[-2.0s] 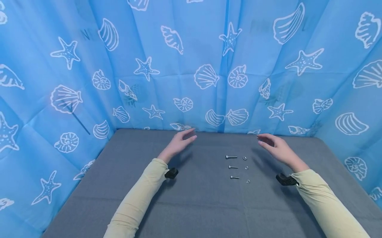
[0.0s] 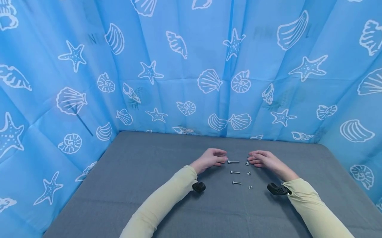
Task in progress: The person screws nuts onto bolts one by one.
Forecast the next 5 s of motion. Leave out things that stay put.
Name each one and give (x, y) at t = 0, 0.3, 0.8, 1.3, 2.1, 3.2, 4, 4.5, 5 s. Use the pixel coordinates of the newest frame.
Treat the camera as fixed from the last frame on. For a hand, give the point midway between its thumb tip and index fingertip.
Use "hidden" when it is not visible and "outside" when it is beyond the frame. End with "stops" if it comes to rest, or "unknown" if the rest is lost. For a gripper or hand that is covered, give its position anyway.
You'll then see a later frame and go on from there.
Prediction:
long silver bolt: (233, 162) (233, 162) (233, 162) (234, 162) (228, 158) (215, 155) (220, 156) stops
silver hex nut: (247, 163) (247, 163) (247, 163) (247, 162) (245, 157) (224, 154) (226, 156) stops
left hand: (231, 156) (232, 159) (233, 162) (233, 163) (228, 159) (213, 157) (220, 157) stops
right hand: (255, 154) (253, 160) (250, 163) (250, 163) (249, 156) (229, 153) stops

